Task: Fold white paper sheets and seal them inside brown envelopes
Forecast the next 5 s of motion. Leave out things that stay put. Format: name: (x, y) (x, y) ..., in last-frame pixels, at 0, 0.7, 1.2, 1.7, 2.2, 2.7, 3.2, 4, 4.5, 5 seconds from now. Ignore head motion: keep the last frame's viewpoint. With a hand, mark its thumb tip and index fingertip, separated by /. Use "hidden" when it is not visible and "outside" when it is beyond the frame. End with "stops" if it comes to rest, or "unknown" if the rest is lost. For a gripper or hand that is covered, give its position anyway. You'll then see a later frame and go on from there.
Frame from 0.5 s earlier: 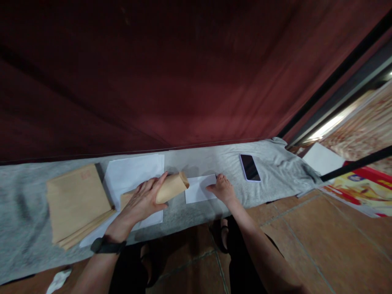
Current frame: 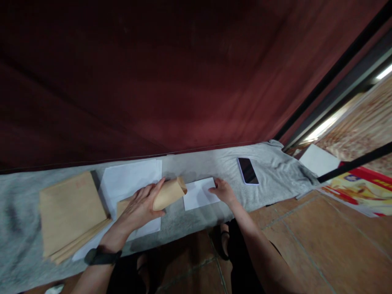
brown envelope: (154, 198) (155, 198) (154, 198) (153, 199) (157, 196) (160, 193) (162, 190) (164, 190) (165, 190) (181, 168)
folded white paper: (200, 194) (209, 188) (205, 176) (200, 187) (196, 187) (189, 182) (187, 179) (189, 180) (190, 180) hidden
left hand: (161, 210)/(163, 180) (161, 210)/(164, 181) (161, 210)/(163, 180) (161, 210)/(162, 180) (165, 209)/(166, 179) (167, 206)/(168, 178) (172, 202)/(168, 176) (174, 202)/(171, 177) (175, 202)/(172, 177) (176, 193)/(168, 172)
right hand: (211, 190)/(214, 190) (219, 185)/(218, 183) (216, 178)/(215, 177) (212, 185)/(216, 190) (205, 183)/(204, 189) (191, 185)/(188, 190) (189, 184)/(185, 190) (190, 186)/(192, 185) (191, 186)/(191, 188) (200, 178)/(201, 178)

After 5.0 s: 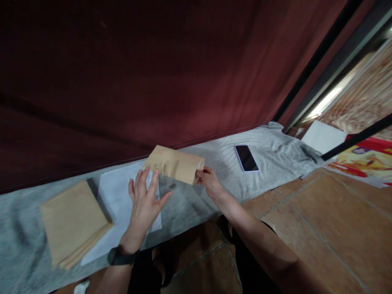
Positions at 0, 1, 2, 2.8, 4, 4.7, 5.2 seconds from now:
brown envelope: (174, 165) (174, 170) (179, 175) (180, 183) (180, 181) stops
left hand: (171, 191)/(158, 172) (181, 184)/(179, 181) (182, 190)/(180, 187) unknown
right hand: (195, 172)/(196, 172) (191, 181)/(191, 180) (201, 186)/(202, 185) (192, 200)/(186, 190) (197, 193)/(187, 194) (202, 196)/(194, 196) (200, 197)/(195, 198)

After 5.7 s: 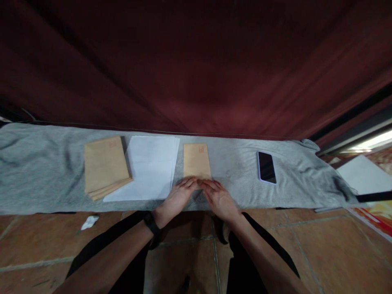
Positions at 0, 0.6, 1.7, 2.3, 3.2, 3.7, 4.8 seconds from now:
brown envelope: (197, 164) (196, 165) (196, 165) (197, 164) (197, 163) (204, 147) (199, 165)
left hand: (191, 190)/(200, 184) (197, 205)/(196, 188) (199, 206)/(195, 186) (189, 189)/(190, 182) (191, 186)/(186, 170) (189, 171)/(188, 164) (194, 183)/(191, 180)
right hand: (205, 192)/(199, 184) (204, 203)/(201, 187) (202, 203)/(204, 185) (192, 204)/(195, 186) (196, 191)/(195, 183) (211, 175)/(207, 172) (205, 189)/(201, 179)

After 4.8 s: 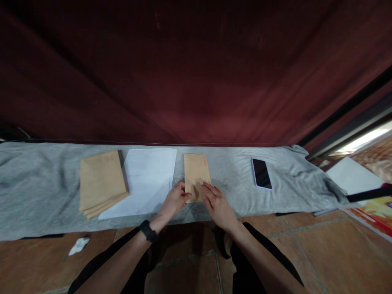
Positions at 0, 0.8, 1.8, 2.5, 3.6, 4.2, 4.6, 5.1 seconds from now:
left hand: (193, 194)/(189, 191) (205, 180)/(207, 170) (205, 205)/(209, 190) (200, 222)/(204, 203) (195, 223)/(196, 203) (191, 225)/(194, 206) (189, 223)/(193, 205) (190, 221)/(194, 203)
right hand: (204, 199)/(199, 189) (192, 219)/(195, 195) (209, 216)/(202, 204) (206, 217)/(202, 203) (209, 213)/(209, 197) (201, 211)/(201, 197) (211, 202)/(210, 191) (212, 195)/(211, 194)

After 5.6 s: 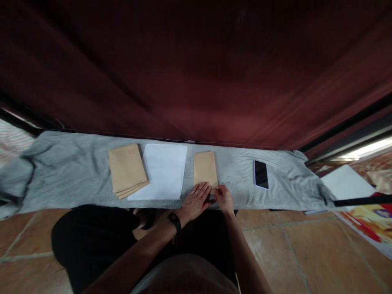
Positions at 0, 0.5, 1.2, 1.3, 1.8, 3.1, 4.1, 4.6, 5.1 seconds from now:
brown envelope: (206, 172) (206, 172) (232, 167) (235, 169) (239, 171) stops
left hand: (210, 204)/(211, 188) (209, 208)/(212, 191) (205, 204)/(207, 190) (205, 204)/(207, 191) (205, 203)/(207, 191) (172, 202)/(171, 187) (174, 200)/(172, 188) (170, 197)/(172, 190) (165, 194)/(166, 199)

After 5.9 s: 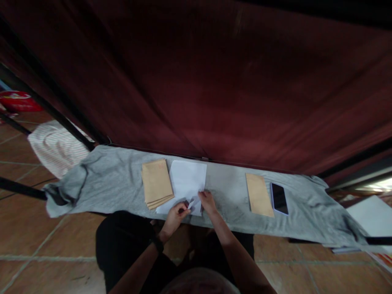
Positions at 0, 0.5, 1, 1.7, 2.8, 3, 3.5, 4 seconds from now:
white paper sheet: (186, 187) (193, 186) (229, 196) (226, 192) (228, 190) (235, 176) (231, 187) (225, 201)
left hand: (191, 210)/(186, 214) (202, 213)/(203, 215) (217, 218)/(220, 220) (227, 209)/(229, 199) (220, 181)/(217, 180) (224, 171)/(220, 171) (211, 191)/(216, 190) (204, 205)/(215, 199)

